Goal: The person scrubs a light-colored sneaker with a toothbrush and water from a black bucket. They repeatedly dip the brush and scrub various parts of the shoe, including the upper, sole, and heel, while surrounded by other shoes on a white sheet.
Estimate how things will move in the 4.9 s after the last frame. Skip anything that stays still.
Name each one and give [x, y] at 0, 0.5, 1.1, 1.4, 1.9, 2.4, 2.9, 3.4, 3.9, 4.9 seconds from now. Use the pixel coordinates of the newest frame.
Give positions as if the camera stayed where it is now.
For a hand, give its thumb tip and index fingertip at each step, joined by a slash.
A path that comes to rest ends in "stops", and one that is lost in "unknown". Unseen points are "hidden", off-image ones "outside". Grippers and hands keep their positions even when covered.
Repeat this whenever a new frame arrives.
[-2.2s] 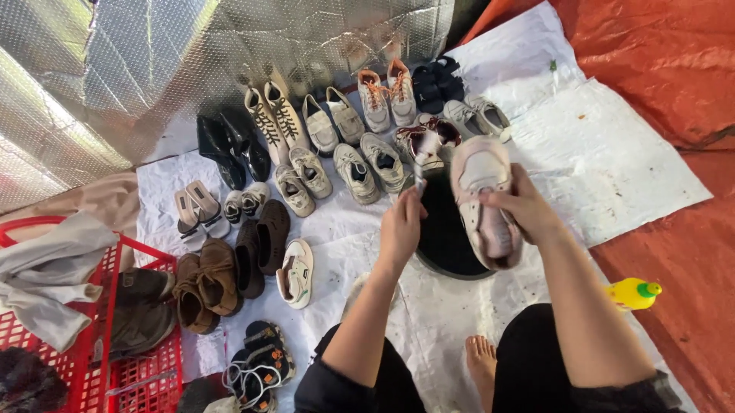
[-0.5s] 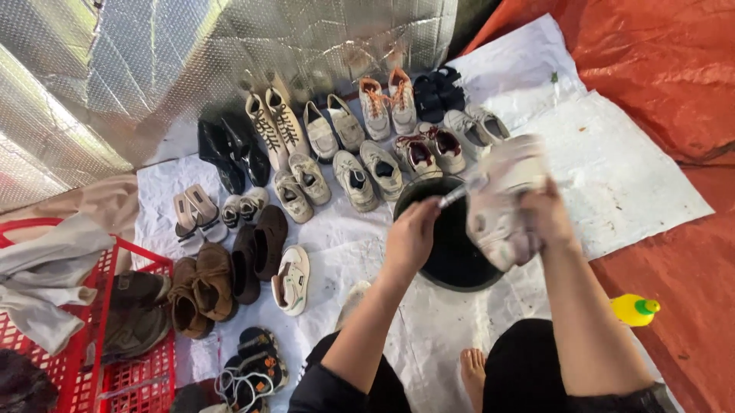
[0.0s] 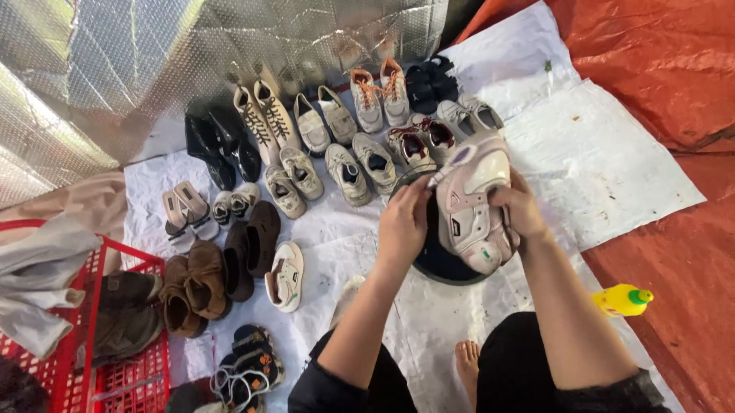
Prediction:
white and pink sneaker: [475, 203] [493, 196] [470, 207] [484, 201] [517, 193] [518, 178] [489, 199] [507, 216] [481, 211] [486, 186]
white and purple toothbrush: [447, 170] [459, 186] [448, 172] [440, 175] [416, 214] [422, 195] [399, 187] [462, 212] [460, 192] [436, 171]
left hand: [427, 194]/[433, 177] [431, 206]/[435, 192] [424, 196]/[432, 179] [422, 197]/[426, 182] [405, 227]/[403, 224] [422, 208]/[422, 221] [430, 200]/[425, 204] [435, 212]/[429, 210] [436, 204]/[431, 206] [431, 205]/[431, 210]
right hand: [489, 202]/[485, 166] [501, 197]/[497, 166] [483, 208]/[477, 170] [500, 201]/[496, 169] [539, 191]/[531, 170] [538, 183]/[555, 142] [551, 166]/[517, 144] [577, 147]/[507, 166] [537, 155]/[488, 161] [491, 175]/[511, 152]

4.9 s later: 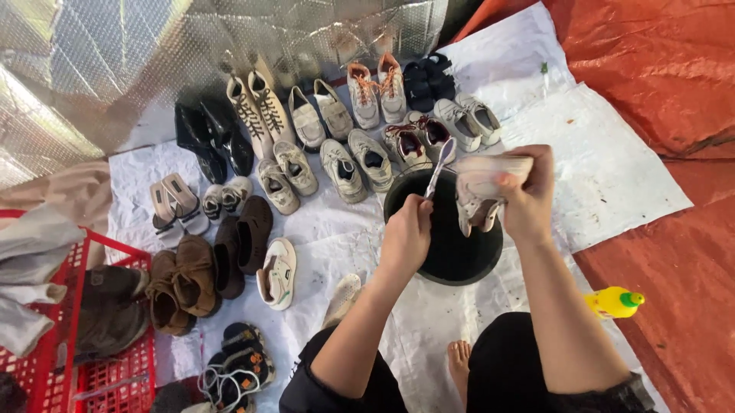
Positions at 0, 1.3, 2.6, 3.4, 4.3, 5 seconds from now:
white and pink sneaker: [488, 187] [496, 179] [530, 182] [483, 179] [503, 172] [495, 171]
white and purple toothbrush: [438, 171] [479, 185] [420, 185] [383, 183] [434, 172] [434, 173]
left hand: [432, 205]/[432, 210] [468, 221]/[469, 222] [429, 203]/[445, 215] [422, 197]/[397, 164] [438, 215]/[435, 175] [441, 215]/[436, 179]
right hand: [494, 176]/[513, 153] [545, 162]/[548, 158] [635, 170]/[591, 129] [571, 167]/[556, 141] [566, 160]/[559, 159] [551, 156]/[548, 161]

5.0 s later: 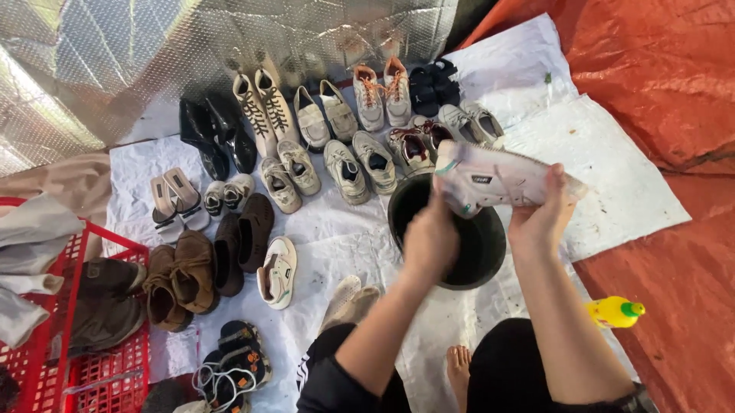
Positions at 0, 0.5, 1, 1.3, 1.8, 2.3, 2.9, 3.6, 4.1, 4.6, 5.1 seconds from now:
white and pink sneaker: [503, 180] [515, 176] [520, 178] [517, 178] [511, 171] [544, 174] [525, 182] [536, 170] [541, 170] [536, 171] [494, 184]
white and purple toothbrush: [443, 179] [476, 200] [511, 208] [517, 211] [499, 197] [403, 189] [434, 232] [459, 194] [457, 193] [432, 173] [472, 191]
left hand: [448, 221]/[445, 185] [461, 229]/[464, 188] [473, 241]/[481, 202] [479, 241]/[486, 209] [473, 227]/[483, 197] [403, 218]/[396, 196] [413, 250]/[413, 241] [440, 228]/[452, 201] [427, 216]/[437, 192] [416, 204]/[419, 182] [448, 224]/[454, 201]
right hand: [560, 167]/[557, 173] [591, 175]/[568, 172] [597, 171]/[580, 171] [592, 168]/[579, 173] [588, 167]/[566, 170] [624, 178]/[608, 171] [599, 171]/[583, 187] [609, 173]/[591, 172] [622, 172]/[598, 171] [615, 172]/[600, 168] [537, 164]/[559, 175]

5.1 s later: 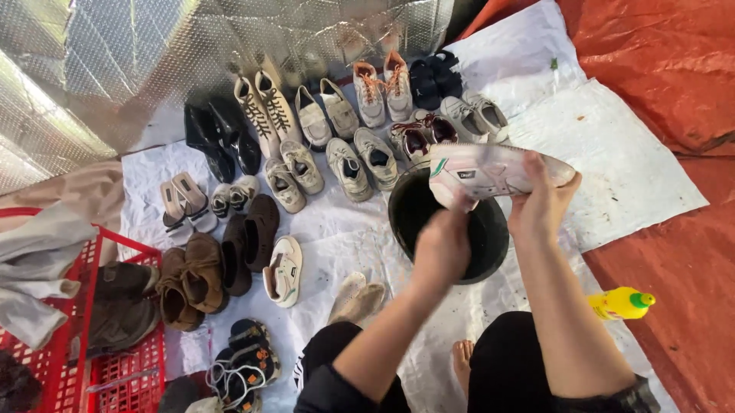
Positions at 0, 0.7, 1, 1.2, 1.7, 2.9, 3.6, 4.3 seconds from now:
white and pink sneaker: [496, 173] [496, 166] [495, 165] [502, 167] [504, 167] [505, 165] [511, 164] [497, 164]
white and purple toothbrush: [473, 181] [507, 176] [495, 172] [460, 185] [438, 163] [449, 238] [517, 189] [483, 176]
left hand: [450, 216]/[455, 192] [472, 224]/[479, 193] [466, 219]/[474, 189] [448, 211]/[448, 178] [442, 205]/[449, 181] [435, 247]/[433, 242] [482, 232]/[493, 195] [479, 224]/[484, 184]
right hand: [538, 150]/[562, 161] [555, 152]/[566, 165] [550, 151]/[562, 164] [555, 151]/[568, 163] [556, 153]/[570, 163] [598, 160]/[562, 159] [566, 149]/[559, 162] [551, 156]/[544, 160]

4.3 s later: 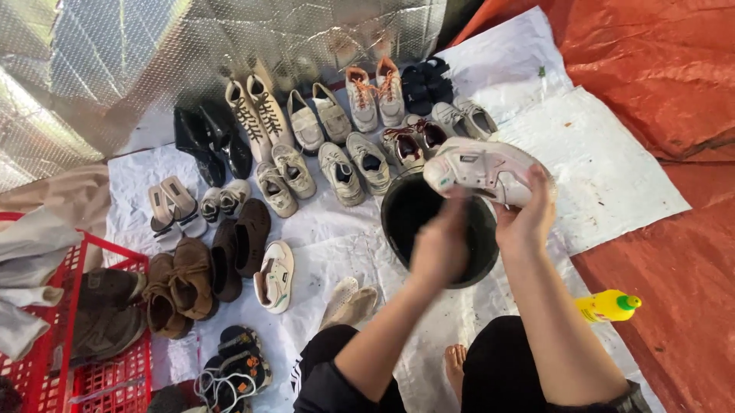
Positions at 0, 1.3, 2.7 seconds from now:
white and pink sneaker: [485, 171] [422, 175] [480, 156]
white and purple toothbrush: [471, 184] [399, 189] [415, 206]
left hand: [467, 231]/[472, 191] [405, 198]/[391, 171] [400, 224]/[400, 211]
right hand: [536, 163]/[530, 167] [508, 175]/[504, 185] [522, 154]/[505, 176]

